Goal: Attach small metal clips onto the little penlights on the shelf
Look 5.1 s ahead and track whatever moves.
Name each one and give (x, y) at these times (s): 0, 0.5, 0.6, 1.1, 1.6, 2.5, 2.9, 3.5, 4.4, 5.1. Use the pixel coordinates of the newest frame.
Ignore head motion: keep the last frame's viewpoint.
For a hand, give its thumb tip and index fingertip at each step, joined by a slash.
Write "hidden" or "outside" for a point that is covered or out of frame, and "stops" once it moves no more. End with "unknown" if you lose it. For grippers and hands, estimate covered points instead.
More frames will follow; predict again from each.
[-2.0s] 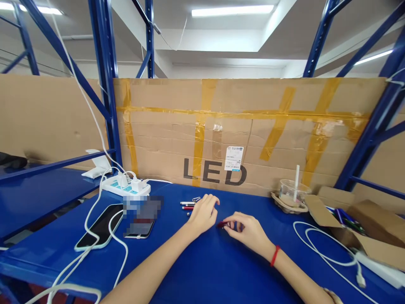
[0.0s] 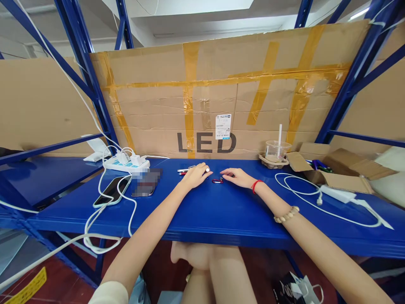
small metal clip: hidden hidden hidden hidden hidden (222, 167) (223, 167) (222, 172) (222, 176) (222, 171)
left hand: (212, 173)/(209, 174) (217, 176)/(213, 176) (218, 176)/(214, 177) (223, 176)/(218, 178) (218, 171)/(215, 176) (219, 169)/(219, 173) (219, 170)/(219, 173) (221, 173)/(219, 177) (222, 177)/(222, 177) (220, 172)/(220, 173)
right hand: (224, 176)/(220, 174) (216, 177)/(214, 177) (217, 178)/(215, 178) (218, 179)/(216, 179) (217, 179)/(215, 178) (222, 167)/(220, 169) (224, 165)/(223, 166) (223, 170)/(223, 172) (222, 176)/(224, 180) (221, 171)/(223, 177)

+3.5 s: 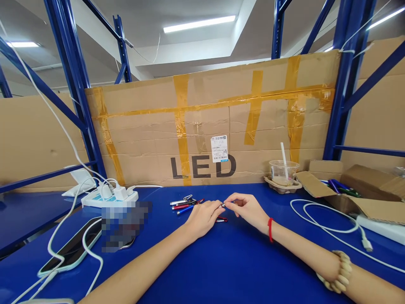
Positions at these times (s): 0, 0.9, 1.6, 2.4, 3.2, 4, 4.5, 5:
small metal clip: (224, 205) (224, 211) (223, 205) (224, 207) (227, 213) (227, 211) (224, 205) (220, 198)
left hand: (223, 207)/(221, 213) (225, 212)/(225, 212) (221, 205)/(222, 206) (223, 210)/(226, 212) (224, 214)/(227, 216) (224, 213)/(227, 214) (220, 206)/(227, 203) (218, 202)/(221, 198)
right hand: (224, 203)/(225, 206) (223, 212)/(227, 217) (222, 205)/(226, 212) (224, 210)/(227, 212) (225, 215)/(234, 219) (225, 213)/(229, 215) (224, 201)/(222, 211) (226, 196)/(220, 205)

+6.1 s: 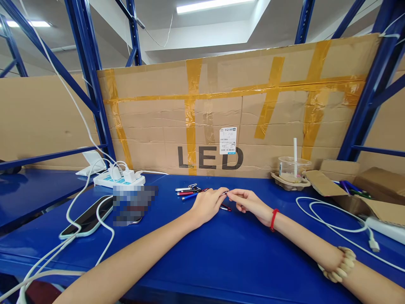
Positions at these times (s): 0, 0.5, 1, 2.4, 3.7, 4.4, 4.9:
left hand: (225, 195)/(229, 192) (225, 195)/(229, 192) (225, 194)/(228, 191) (225, 193)/(229, 192) (225, 194)/(227, 191) (227, 199)/(226, 201) (227, 200)/(225, 202)

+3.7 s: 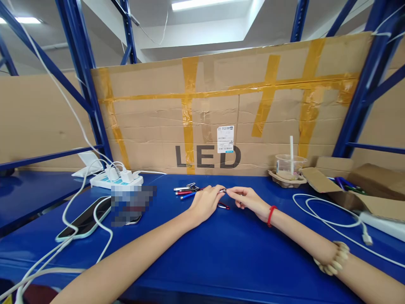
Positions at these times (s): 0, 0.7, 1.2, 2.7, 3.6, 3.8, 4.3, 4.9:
small blue penlight: (223, 191) (223, 195) (224, 197) (224, 196) (225, 198) stops
left hand: (222, 192)/(224, 190) (225, 197)/(224, 199) (225, 198)/(223, 200) (225, 199)/(227, 197) (225, 201)/(227, 202) stops
right hand: (225, 191)/(223, 193) (226, 198)/(229, 200) (225, 196)/(228, 202) (225, 197)/(233, 203) stops

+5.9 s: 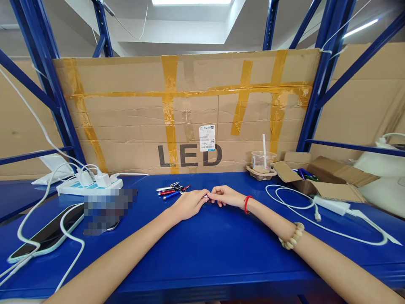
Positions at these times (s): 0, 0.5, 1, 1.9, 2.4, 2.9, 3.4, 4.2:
right hand: (206, 197)/(212, 200) (206, 197)/(212, 200) (207, 194)/(213, 199) (207, 194)/(213, 200) (206, 197)/(209, 200) (206, 192)/(206, 190) (207, 195)/(207, 195) (206, 196)/(206, 195)

